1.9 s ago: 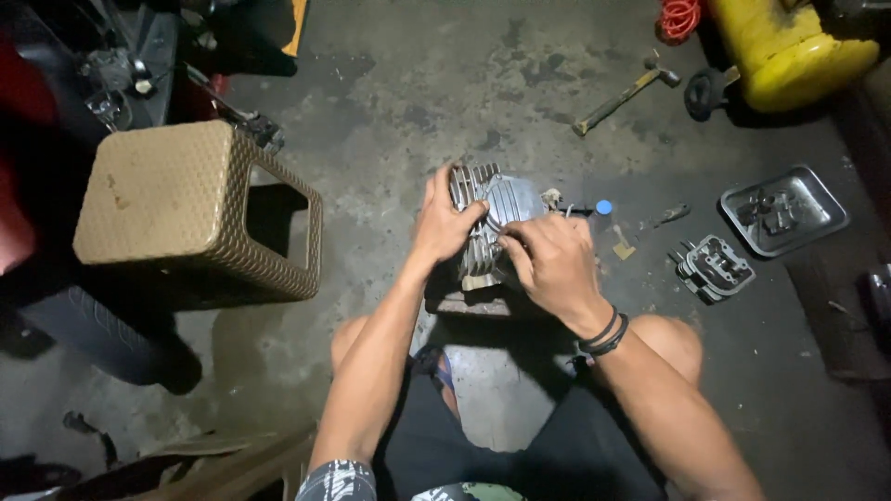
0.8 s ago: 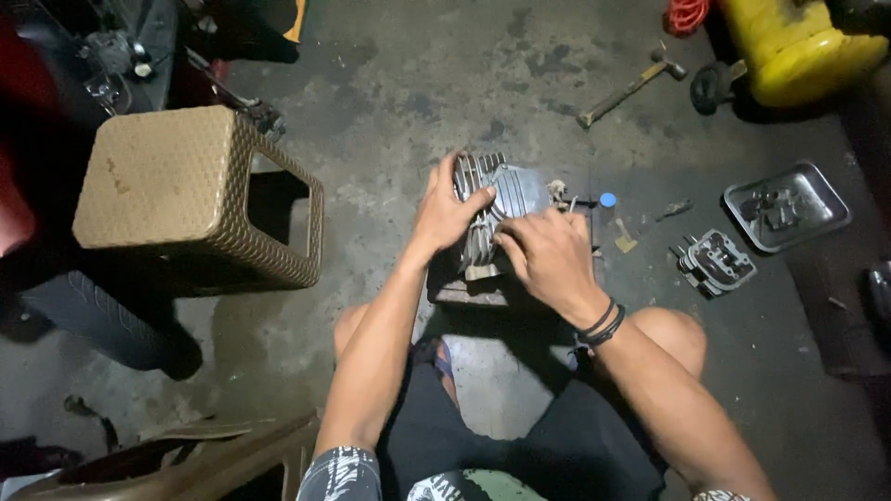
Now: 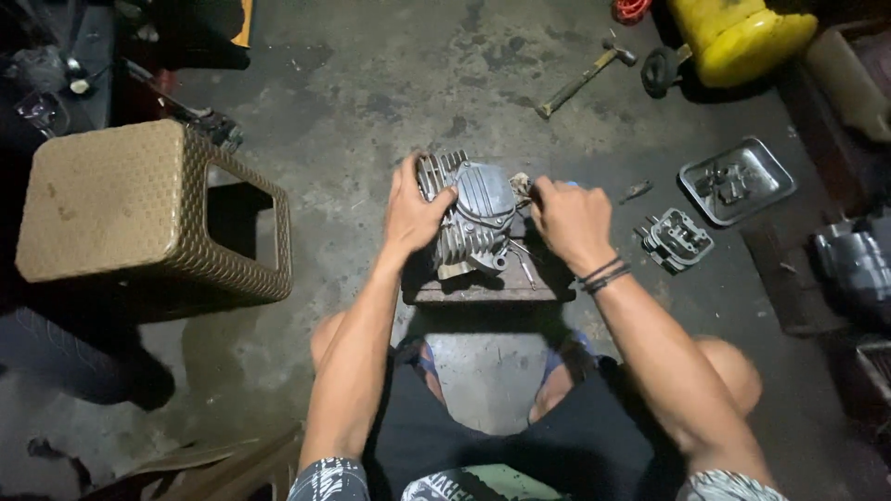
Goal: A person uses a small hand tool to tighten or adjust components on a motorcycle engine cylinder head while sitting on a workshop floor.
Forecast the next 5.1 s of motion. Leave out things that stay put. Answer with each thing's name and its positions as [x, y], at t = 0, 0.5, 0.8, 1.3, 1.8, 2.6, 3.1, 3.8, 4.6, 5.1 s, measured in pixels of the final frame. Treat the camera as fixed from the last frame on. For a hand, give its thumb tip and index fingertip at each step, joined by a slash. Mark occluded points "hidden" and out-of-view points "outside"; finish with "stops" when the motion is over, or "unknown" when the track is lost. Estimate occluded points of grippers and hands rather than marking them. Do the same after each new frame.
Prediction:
finned metal cylinder head: [469, 213] [452, 206] [459, 204] stops
small metal hand tool: [526, 269] [526, 269] [526, 258] [526, 241] [527, 239] [487, 240] [490, 248] [495, 260] [483, 250] hidden
left hand: [457, 190]/[423, 151] [438, 185]/[394, 163] [446, 182]/[399, 158] [446, 172]/[402, 155] [436, 177]/[409, 156] [448, 185]/[417, 160] [446, 187]/[416, 162] stops
right hand: [537, 207]/[545, 197] [523, 229]/[529, 225] [519, 259]/[531, 247] [526, 254]/[535, 251] [538, 244]/[541, 230] [486, 242]/[490, 241] [477, 249]/[488, 251] [482, 257]/[487, 253] [483, 253]/[489, 261] [476, 241]/[485, 250]

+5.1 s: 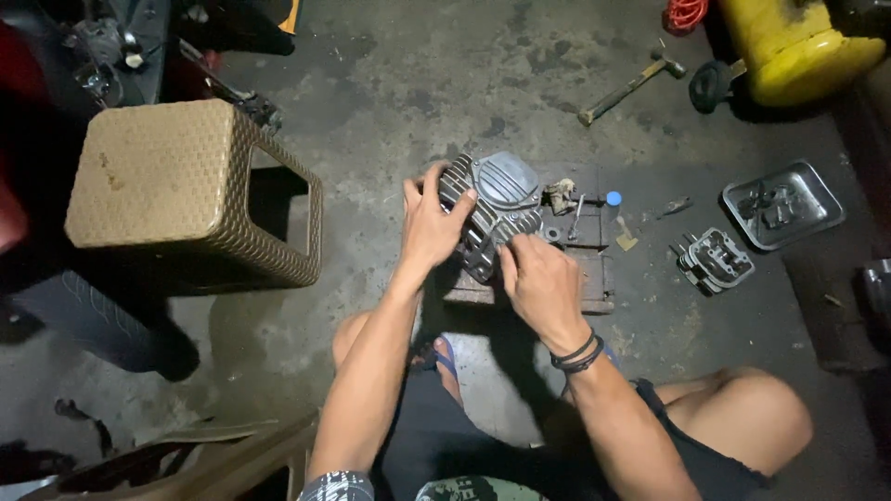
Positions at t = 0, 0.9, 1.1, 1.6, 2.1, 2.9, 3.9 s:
left hand: [474, 195]/[447, 165] [474, 192]/[446, 160] [474, 192]/[447, 160] [472, 191]/[445, 161] [473, 190]/[444, 159] [495, 262]/[500, 209] [505, 230]/[495, 207]

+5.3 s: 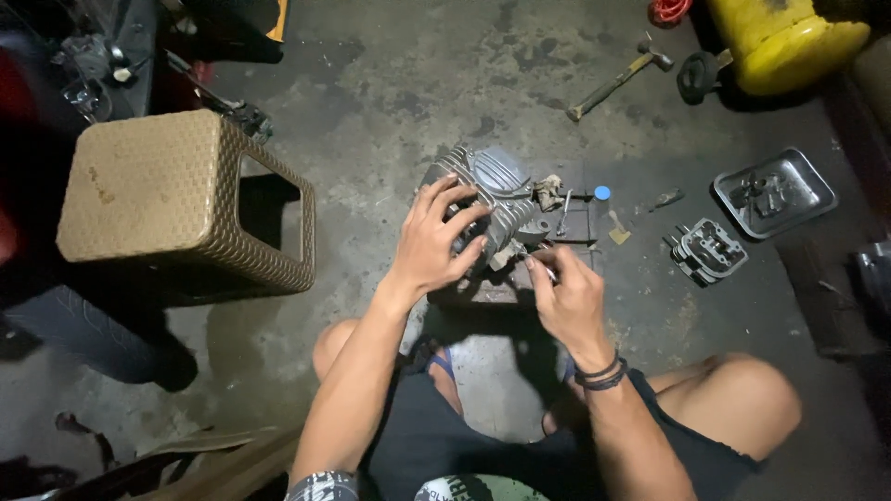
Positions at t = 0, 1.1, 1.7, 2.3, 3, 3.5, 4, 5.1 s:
small metal hand tool: [540, 266] [535, 287] [514, 270] [518, 226] [500, 220] [509, 239] [506, 247] hidden
left hand: [486, 237]/[488, 209] [508, 266]/[515, 262] [501, 261]/[503, 260] [509, 238]/[508, 225] [495, 225]/[491, 213] [481, 242]/[470, 207] [476, 193]/[425, 161] [482, 200]/[433, 164]
right hand: [532, 262]/[534, 260] [533, 268]/[526, 273] [514, 276]/[514, 264] [526, 233]/[531, 238] [510, 230]/[510, 215] [514, 242]/[518, 243] [492, 243]/[519, 255] [487, 230]/[501, 236]

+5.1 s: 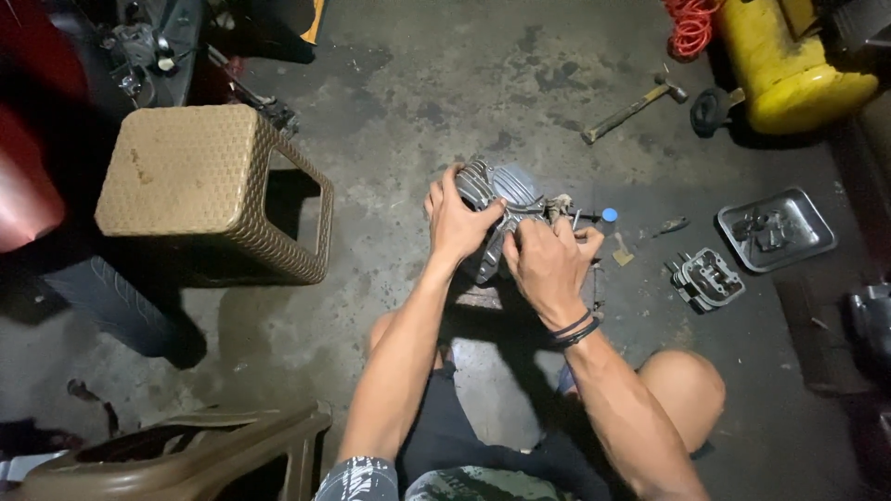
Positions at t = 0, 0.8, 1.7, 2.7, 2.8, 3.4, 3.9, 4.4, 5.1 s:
small metal hand tool: hidden hidden [530, 255] [518, 242] hidden hidden hidden [523, 253] hidden
right hand: [510, 235]/[523, 242] [514, 241]/[530, 249] [521, 252]/[533, 257] [516, 245]/[524, 248] [517, 257]/[523, 259] [521, 262]/[525, 259] [524, 250]/[522, 252] [529, 260]/[533, 261] [525, 268]/[529, 270]

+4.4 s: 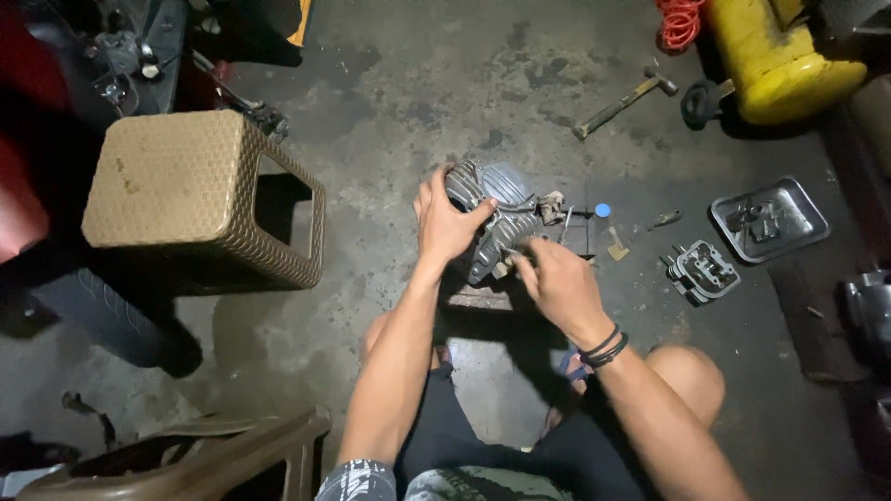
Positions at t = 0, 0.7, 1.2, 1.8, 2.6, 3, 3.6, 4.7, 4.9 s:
small metal hand tool: [514, 252] hidden hidden [503, 259] [495, 262] [492, 260] [491, 267] stops
left hand: [496, 205]/[451, 166] [494, 202]/[446, 165] [493, 202]/[447, 164] [491, 203]/[446, 165] [489, 203]/[433, 166] stops
right hand: [520, 258]/[524, 259] [517, 267]/[521, 269] [514, 273]/[517, 269] [506, 266]/[515, 264] [495, 264]/[502, 265] [492, 260]/[500, 264] [495, 270]/[497, 271] stops

